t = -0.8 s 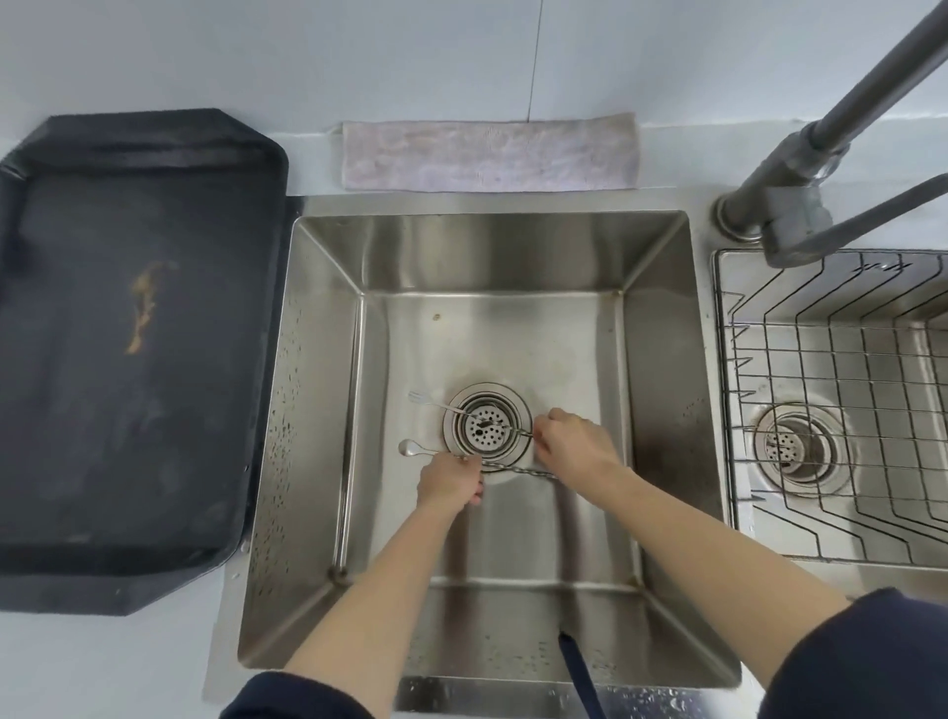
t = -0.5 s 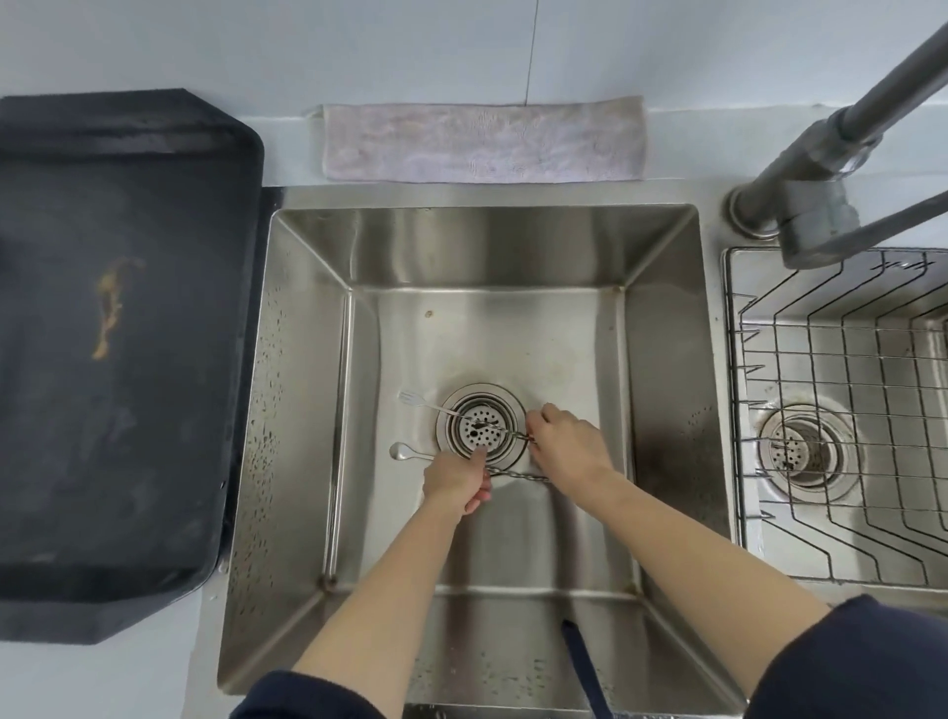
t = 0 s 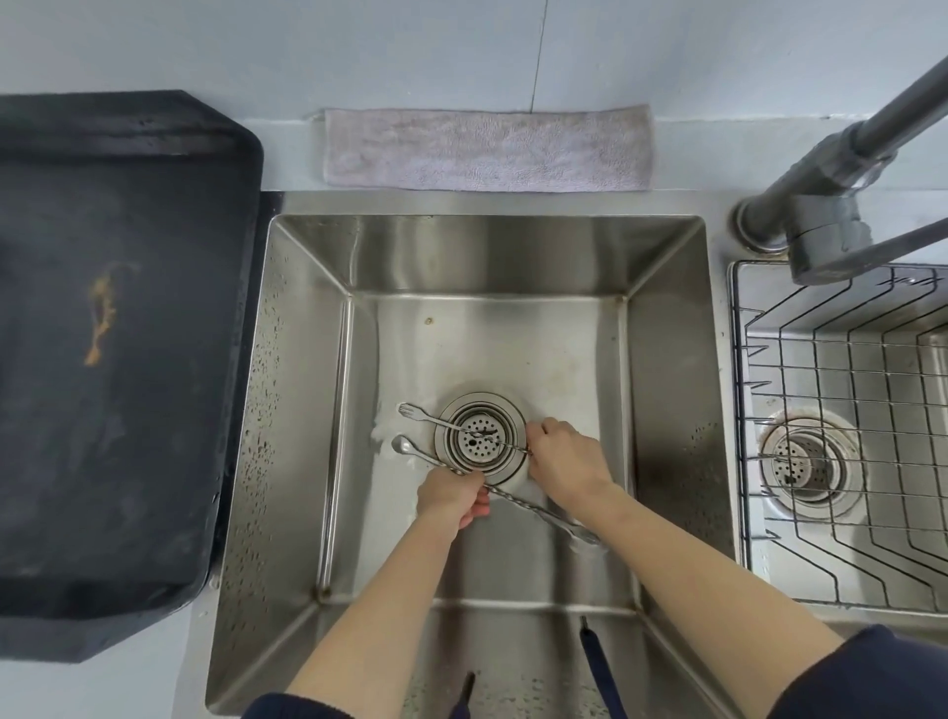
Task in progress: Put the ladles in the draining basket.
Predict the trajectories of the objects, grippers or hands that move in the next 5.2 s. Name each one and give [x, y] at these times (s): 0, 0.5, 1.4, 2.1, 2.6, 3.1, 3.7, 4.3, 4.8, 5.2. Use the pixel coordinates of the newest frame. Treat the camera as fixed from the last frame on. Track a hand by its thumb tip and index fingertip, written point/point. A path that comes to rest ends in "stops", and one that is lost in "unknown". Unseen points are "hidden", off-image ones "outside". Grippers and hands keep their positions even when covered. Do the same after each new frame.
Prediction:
long twisted metal bar spoon: [511, 446] [510, 458] [576, 444] outside outside [939, 439] [905, 437] [876, 416] [893, 420] [892, 413]
long twisted metal bar spoon: [495, 491] [473, 494] [492, 509] [603, 522] [638, 510] [651, 480] [660, 467] stops
left hand: [477, 478]/[483, 487] [456, 470]/[463, 483] [486, 463]/[487, 486] [614, 462]/[624, 494] [647, 455]/[666, 481] [662, 430]/[674, 443] [667, 419]/[689, 434] [667, 416]/[673, 420] [667, 419]/[674, 423] [670, 415]/[684, 424]
right hand: [548, 451]/[536, 430] [539, 462]/[529, 448] [618, 460]/[613, 445] outside outside outside outside/[924, 425] [924, 412]/[900, 406] [944, 417]/[918, 406] [943, 412]/[918, 397]

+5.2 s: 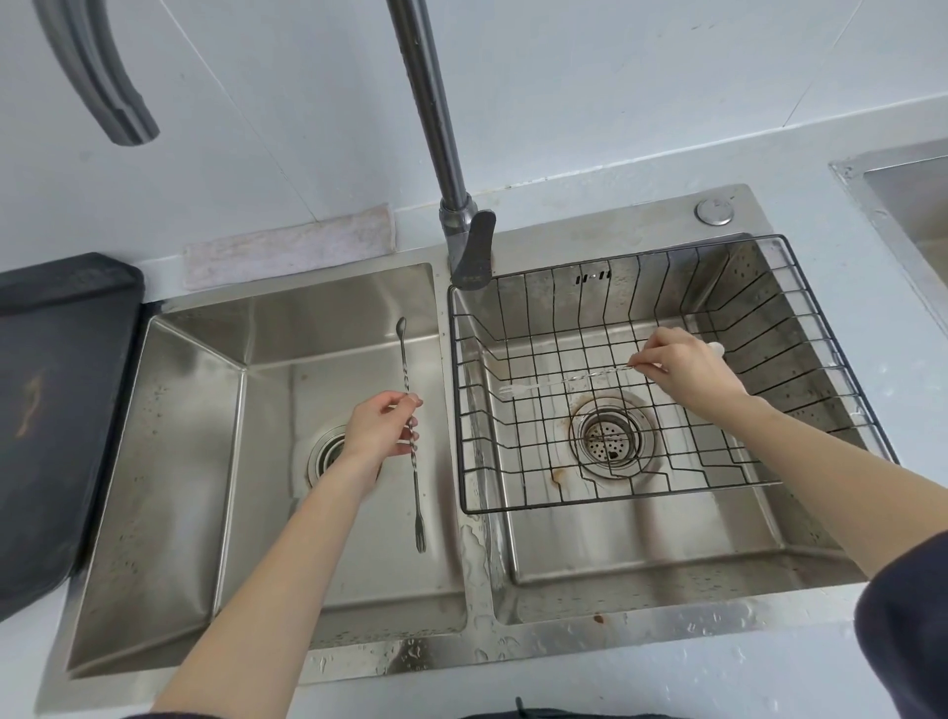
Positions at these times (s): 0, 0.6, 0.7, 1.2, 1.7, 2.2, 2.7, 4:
long twisted metal bar spoon: [410, 433] [408, 433] [404, 433] [403, 412] [441, 388] [487, 366] [576, 367] [617, 421]
left hand: [413, 397]/[424, 402] [411, 397]/[420, 403] [407, 392]/[417, 401] [402, 372]/[411, 377] [439, 371]/[439, 385] [485, 364]/[493, 371] [565, 366]/[569, 349] [579, 429]/[595, 415]
right hand: [636, 362]/[630, 357] [622, 365]/[621, 358] [611, 361]/[611, 355] [425, 407]/[437, 405] [479, 406]/[471, 397] [544, 381]/[531, 377] [618, 376]/[606, 375] [653, 410]/[642, 415]

